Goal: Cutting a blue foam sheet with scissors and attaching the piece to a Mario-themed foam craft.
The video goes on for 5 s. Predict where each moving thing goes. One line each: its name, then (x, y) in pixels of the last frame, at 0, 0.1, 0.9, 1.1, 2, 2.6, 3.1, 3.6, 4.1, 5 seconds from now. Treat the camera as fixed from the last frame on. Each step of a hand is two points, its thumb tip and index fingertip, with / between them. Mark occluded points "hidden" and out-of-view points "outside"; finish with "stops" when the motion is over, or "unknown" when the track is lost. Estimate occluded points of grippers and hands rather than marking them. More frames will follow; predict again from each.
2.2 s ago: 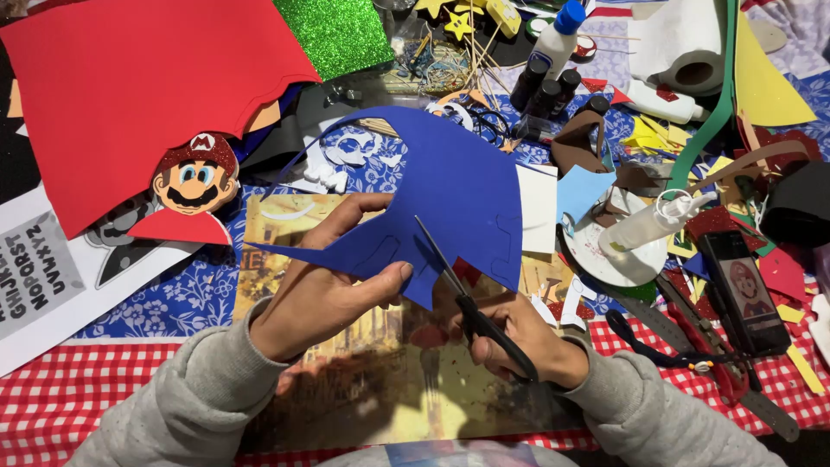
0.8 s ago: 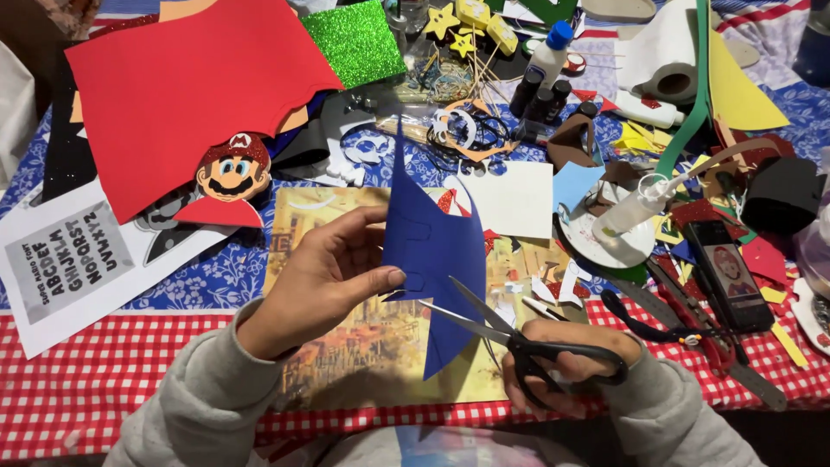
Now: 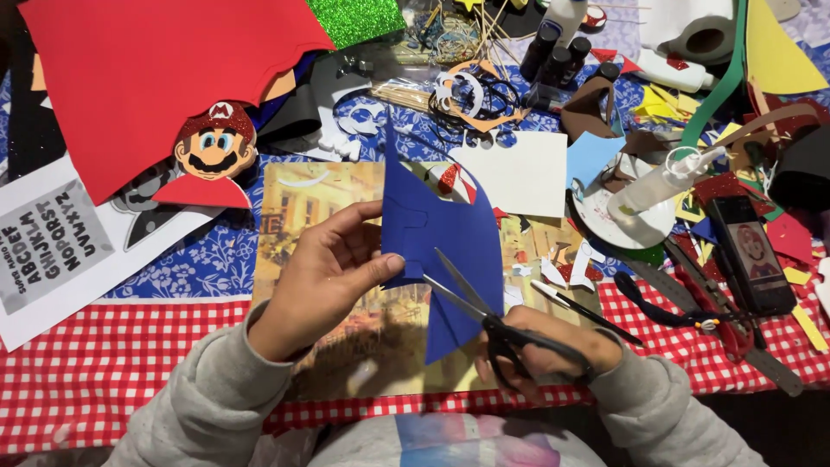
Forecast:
blue foam sheet: (447, 246) (451, 243) (450, 238) (451, 237) (445, 240) (451, 241) (451, 242) (459, 280) stops
black-handled scissors: (497, 328) (483, 329) (468, 330) (469, 332) (476, 333) (472, 332) (471, 333) (514, 323) (509, 323) (503, 325)
left hand: (400, 262)/(405, 213) (399, 260)/(403, 211) (397, 263)/(399, 211) (398, 262)/(401, 212) (398, 269)/(371, 166) (406, 275)/(404, 202) (406, 276)/(406, 202) (408, 298)/(436, 215) (401, 299)/(441, 218) (408, 300)/(445, 219)
right hand: (545, 353)/(502, 368) (497, 365)/(475, 369) (503, 365)/(466, 386) (492, 367)/(464, 379) (506, 370)/(479, 389) (485, 371)/(470, 374) (481, 370)/(469, 376) (554, 359)/(536, 363) (551, 355)/(534, 362) (535, 362)/(534, 358)

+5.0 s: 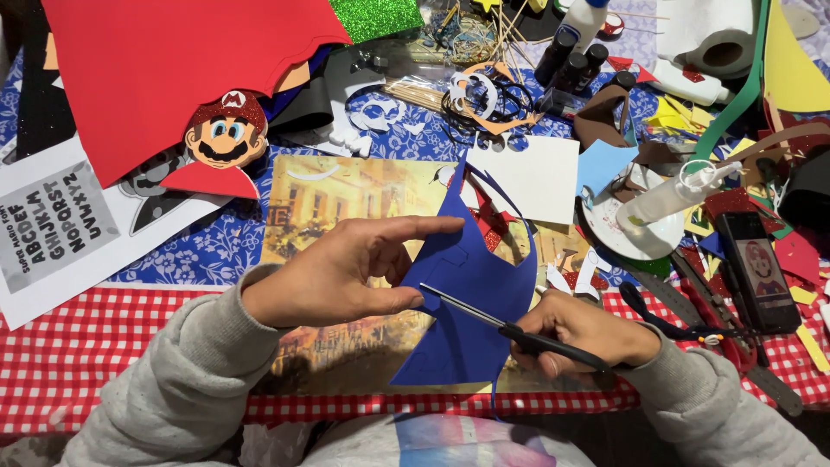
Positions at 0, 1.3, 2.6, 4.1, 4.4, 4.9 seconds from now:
black-handled scissors: (514, 332) (507, 329) (491, 369) (508, 359) (519, 334) (519, 318)
left hand: (422, 304)/(463, 224) (422, 302)/(460, 224) (422, 308)/(390, 231) (416, 315)/(412, 276) (407, 318)/(416, 280) (401, 305)/(418, 267)
right hand: (547, 372)/(542, 366) (536, 374)/(536, 361) (482, 410)/(485, 409) (514, 403)/(511, 399) (542, 379)/(553, 376) (550, 363)/(547, 363)

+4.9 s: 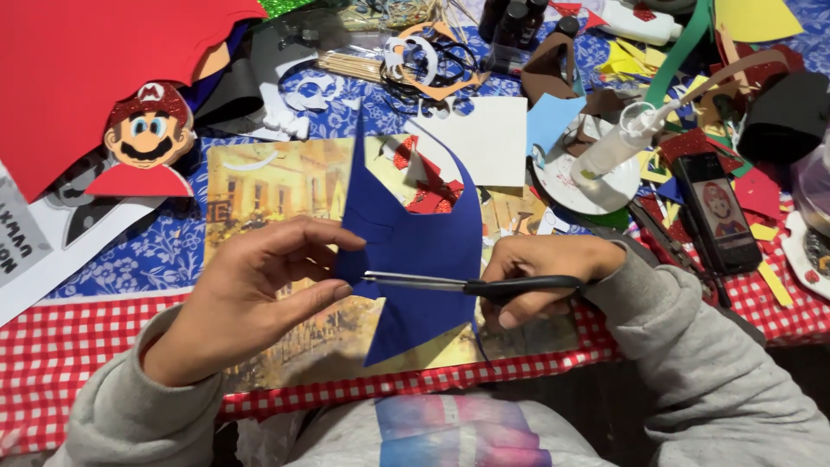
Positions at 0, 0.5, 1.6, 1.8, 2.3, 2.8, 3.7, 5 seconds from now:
blue foam sheet: (415, 257) (413, 269) (418, 268) (419, 266) (421, 254) (438, 252) (442, 257) (435, 263)
black-handled scissors: (476, 287) (477, 287) (449, 291) (448, 291) (460, 298) (457, 333) (440, 343) (435, 351)
left hand: (344, 290)/(358, 248) (363, 303)/(380, 250) (369, 302)/(384, 248) (367, 301)/(382, 247) (373, 299)/(382, 245) (397, 298)/(355, 222) (395, 302)/(366, 267) (375, 282)/(373, 271)
right hand: (507, 329)/(508, 329) (507, 328)/(517, 322) (476, 328)/(491, 330) (479, 327)/(493, 329) (480, 342)/(481, 340) (461, 386)/(455, 396) (424, 388)/(418, 388) (424, 392)/(427, 392)

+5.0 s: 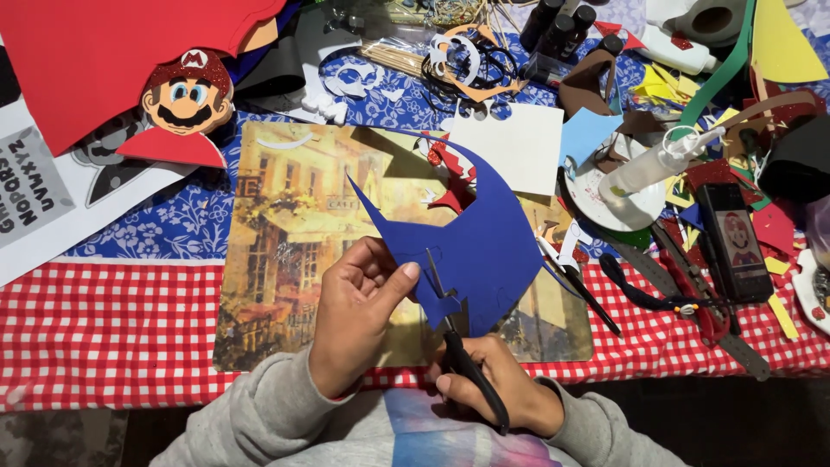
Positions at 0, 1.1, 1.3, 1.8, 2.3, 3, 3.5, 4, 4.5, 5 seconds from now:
blue foam sheet: (476, 254) (480, 257) (480, 258) (480, 259) (481, 258) (447, 240) (474, 245) (471, 242) (433, 210) (469, 217)
black-handled scissors: (455, 342) (456, 342) (459, 342) (459, 342) (459, 342) (474, 345) (473, 341) (464, 351) (462, 358) (472, 341)
left hand: (412, 267)/(410, 256) (418, 274)/(415, 267) (419, 277)/(419, 265) (420, 279)/(420, 263) (419, 281)/(419, 263) (411, 298)/(404, 274) (431, 291)/(429, 283) (425, 291)/(415, 294) (414, 282)/(396, 289) (443, 299)/(429, 303)
right hand: (442, 382)/(443, 382) (443, 375)/(449, 384) (445, 380)/(446, 378) (447, 376)/(452, 378) (450, 377)/(451, 382) (467, 397)/(455, 395) (460, 387)/(439, 361) (456, 402)/(427, 390) (443, 406)/(431, 397) (456, 389)/(433, 382)

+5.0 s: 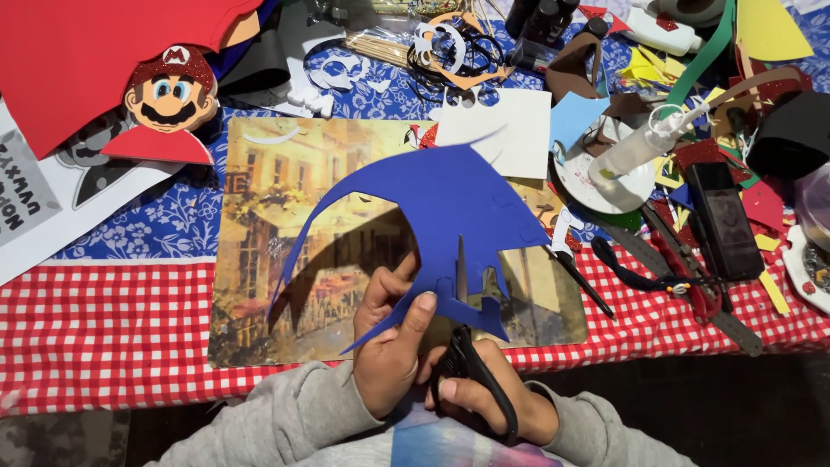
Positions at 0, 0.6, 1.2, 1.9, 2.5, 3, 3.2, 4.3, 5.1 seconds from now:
blue foam sheet: (454, 214) (452, 213) (454, 204) (453, 196) (428, 229) (460, 259) (459, 247) (463, 259) (444, 250)
black-handled scissors: (463, 339) (462, 340) (459, 337) (459, 336) (491, 374) (524, 358) (508, 352) (473, 351) (485, 366)
left hand: (430, 298)/(417, 302) (433, 296)/(420, 302) (431, 297)/(417, 299) (429, 300)/(414, 300) (386, 279)/(373, 281) (401, 301)/(391, 300) (389, 295)/(380, 293) (408, 297)/(398, 300) (393, 281)/(387, 279)
right hand: (447, 387)/(426, 381) (444, 386)/(428, 383) (442, 374)/(429, 374) (437, 369)/(433, 382) (501, 424)/(493, 416) (554, 404)/(517, 388) (534, 398)/(513, 398) (481, 385)/(465, 391) (496, 412)/(479, 399)

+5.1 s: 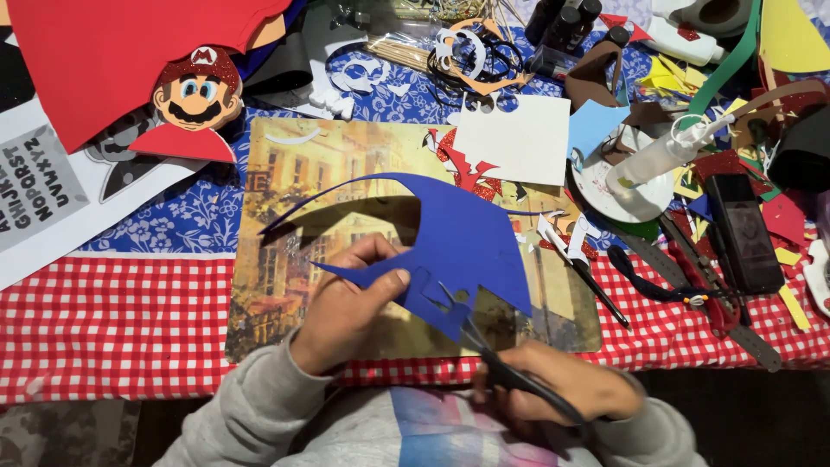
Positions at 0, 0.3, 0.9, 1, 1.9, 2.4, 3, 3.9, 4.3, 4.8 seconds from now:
blue foam sheet: (456, 248) (437, 238) (439, 256) (442, 259) (445, 254) (443, 250) (412, 280) (414, 276) (415, 268) (414, 269)
black-handled scissors: (494, 363) (572, 374) (469, 328) (466, 328) (452, 327) (448, 322) (494, 309) (499, 296) (480, 288) (469, 288)
left hand: (406, 277)/(400, 274) (381, 263)/(378, 250) (373, 275)/(380, 256) (372, 277)/(375, 255) (380, 282)/(371, 240) (395, 284)/(383, 248) (366, 268)/(381, 250) (385, 221)/(376, 208) (389, 219)/(386, 211) (395, 232)/(358, 205)
right hand: (505, 408)/(487, 397) (608, 418)/(574, 404) (502, 355)/(478, 376) (497, 357)/(475, 374) (474, 361)/(452, 364) (454, 362)/(438, 356) (521, 367)/(496, 336) (531, 337)/(503, 338) (489, 328)/(475, 315) (485, 326)/(464, 322)

